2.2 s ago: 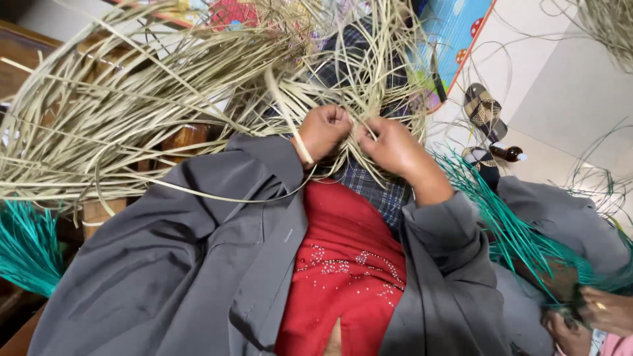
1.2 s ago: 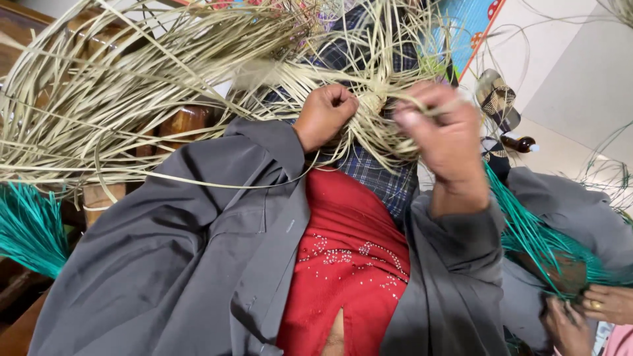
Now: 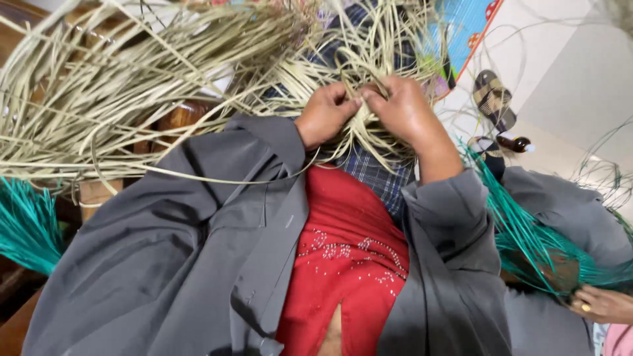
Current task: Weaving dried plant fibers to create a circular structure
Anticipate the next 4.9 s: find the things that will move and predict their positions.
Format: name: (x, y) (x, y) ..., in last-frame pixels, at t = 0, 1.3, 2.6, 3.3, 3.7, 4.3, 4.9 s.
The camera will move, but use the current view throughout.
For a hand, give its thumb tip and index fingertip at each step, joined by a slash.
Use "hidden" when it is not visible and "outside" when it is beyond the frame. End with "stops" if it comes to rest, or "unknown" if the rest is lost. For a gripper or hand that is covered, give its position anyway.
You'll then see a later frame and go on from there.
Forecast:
right hand: (363, 101)/(366, 102) (377, 110)/(375, 110) (370, 108)/(372, 105) (370, 121)/(376, 117) (376, 123)/(377, 122) (376, 123)/(377, 119) (385, 87)/(371, 72)

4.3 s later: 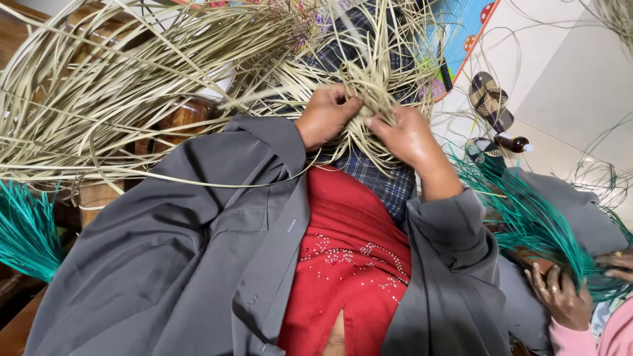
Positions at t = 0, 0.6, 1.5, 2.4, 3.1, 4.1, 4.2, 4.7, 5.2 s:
partly woven straw piece with loose ends: (364, 113) (366, 117) (362, 117) (364, 110) (364, 113) (360, 110) (361, 109) (377, 106) (373, 94)
left hand: (362, 104)/(364, 105) (360, 111)/(355, 114) (358, 103)/(359, 102) (364, 98)/(362, 99) (363, 101)/(364, 96) (361, 95)/(357, 92) (358, 91)/(356, 93) (367, 110)/(361, 109) (366, 101)/(359, 101)
right hand: (375, 122)/(377, 119) (385, 86)/(372, 71) (378, 125)/(378, 117) (380, 118)/(386, 115) (370, 100)/(384, 85) (370, 102)/(373, 97) (370, 111)/(374, 101) (544, 155)/(559, 122) unknown

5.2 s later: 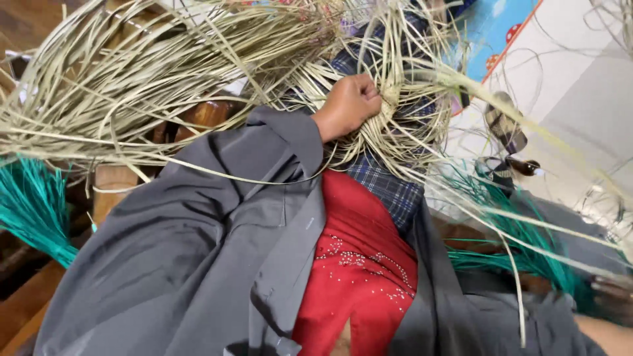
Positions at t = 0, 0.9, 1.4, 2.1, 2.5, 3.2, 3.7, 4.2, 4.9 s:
partly woven straw piece with loose ends: (387, 99) (397, 91) (425, 109) (417, 149) (402, 128) (379, 74) (399, 97) (399, 111) (417, 147)
left hand: (379, 106)/(372, 105) (371, 83)/(371, 86) unknown

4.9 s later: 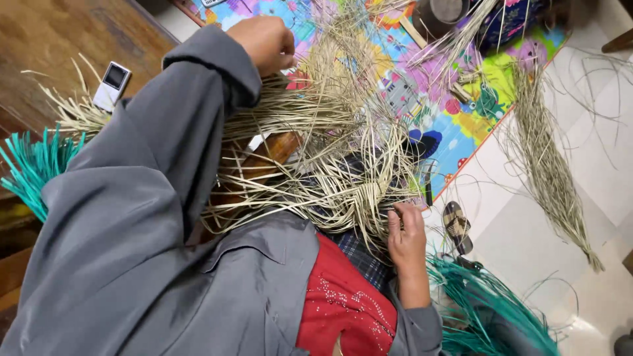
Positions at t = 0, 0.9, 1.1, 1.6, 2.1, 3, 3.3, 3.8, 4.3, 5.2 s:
single dried fiber strand: hidden (305, 67) (287, 69) (332, 187) (329, 266) (377, 271) (375, 243) (376, 251) (368, 238) (381, 278)
left hand: (288, 61)/(287, 55) (292, 62)/(294, 60) (275, 64)/(272, 70) (314, 209)/(307, 202) (329, 258)/(317, 254) (306, 253)/(307, 245) (363, 250)/(362, 241) (363, 237)/(360, 234) (291, 141)/(291, 143) (378, 275)/(385, 273)
right hand: (390, 214)/(395, 206) (382, 212)/(387, 204) (385, 213)/(389, 206) (340, 207)/(338, 190) (330, 261)/(330, 258) (515, 299)/(529, 295) (372, 252)/(373, 237) (383, 268)/(380, 260) (439, 318)/(442, 311) (378, 278)/(374, 282)

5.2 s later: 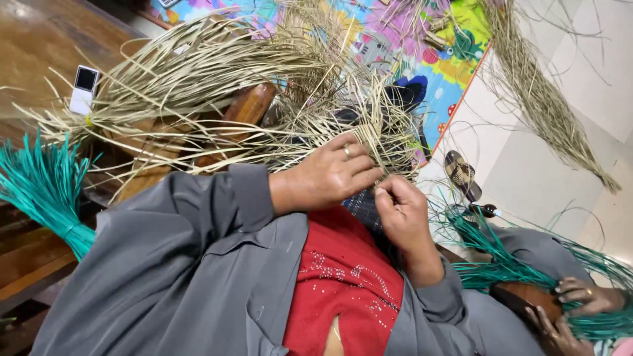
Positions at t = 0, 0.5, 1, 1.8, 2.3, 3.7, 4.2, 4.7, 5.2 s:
single dried fiber strand: (380, 181) (382, 173) (374, 170) (372, 190) (364, 160) (390, 162) (388, 165) (393, 159) (371, 169)
left hand: (373, 171)/(380, 167) (374, 166)/(367, 165) (363, 176)/(359, 177) (326, 182)/(322, 183) (353, 158)/(353, 156) (307, 75)/(307, 82) (378, 170)/(374, 170) (330, 148)/(331, 147) (367, 170)/(357, 169)
right hand: (379, 188)/(376, 193) (381, 176)/(383, 163) (377, 166)/(377, 165) (505, 218)/(510, 217) (367, 167)/(364, 165) (476, 237)/(476, 234) (393, 171)/(389, 166) (455, 184)/(447, 183) (371, 171)/(369, 163)

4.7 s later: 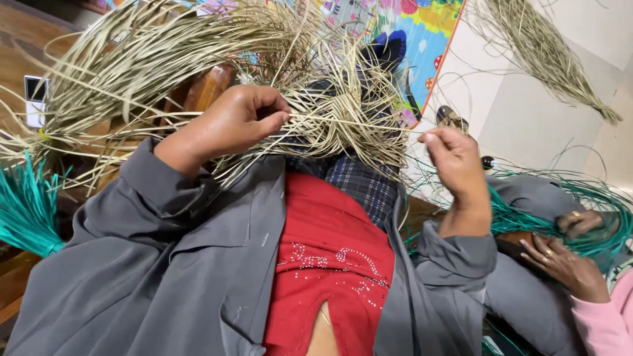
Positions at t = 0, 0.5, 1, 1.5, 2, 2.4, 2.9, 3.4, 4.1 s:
single dried fiber strand: (356, 124) (334, 138) (368, 149) (354, 135) (331, 144) (341, 142) (355, 117) (304, 183) (448, 156)
left hand: (284, 124)/(285, 123) (330, 140)/(319, 141) (337, 169)/(340, 172) (337, 153)/(333, 151) (323, 151)/(317, 150) (332, 157)/(329, 166) (278, 108)/(280, 138) (109, 157)/(104, 157) (396, 107)/(404, 105)
right hand: (426, 138)/(418, 139) (335, 140)/(331, 132) (391, 119)/(383, 118) (377, 132)/(369, 115) (332, 148)/(330, 148) (350, 138)/(344, 139) (436, 122)/(429, 117) (525, 168)/(521, 166) (419, 105)/(420, 99)

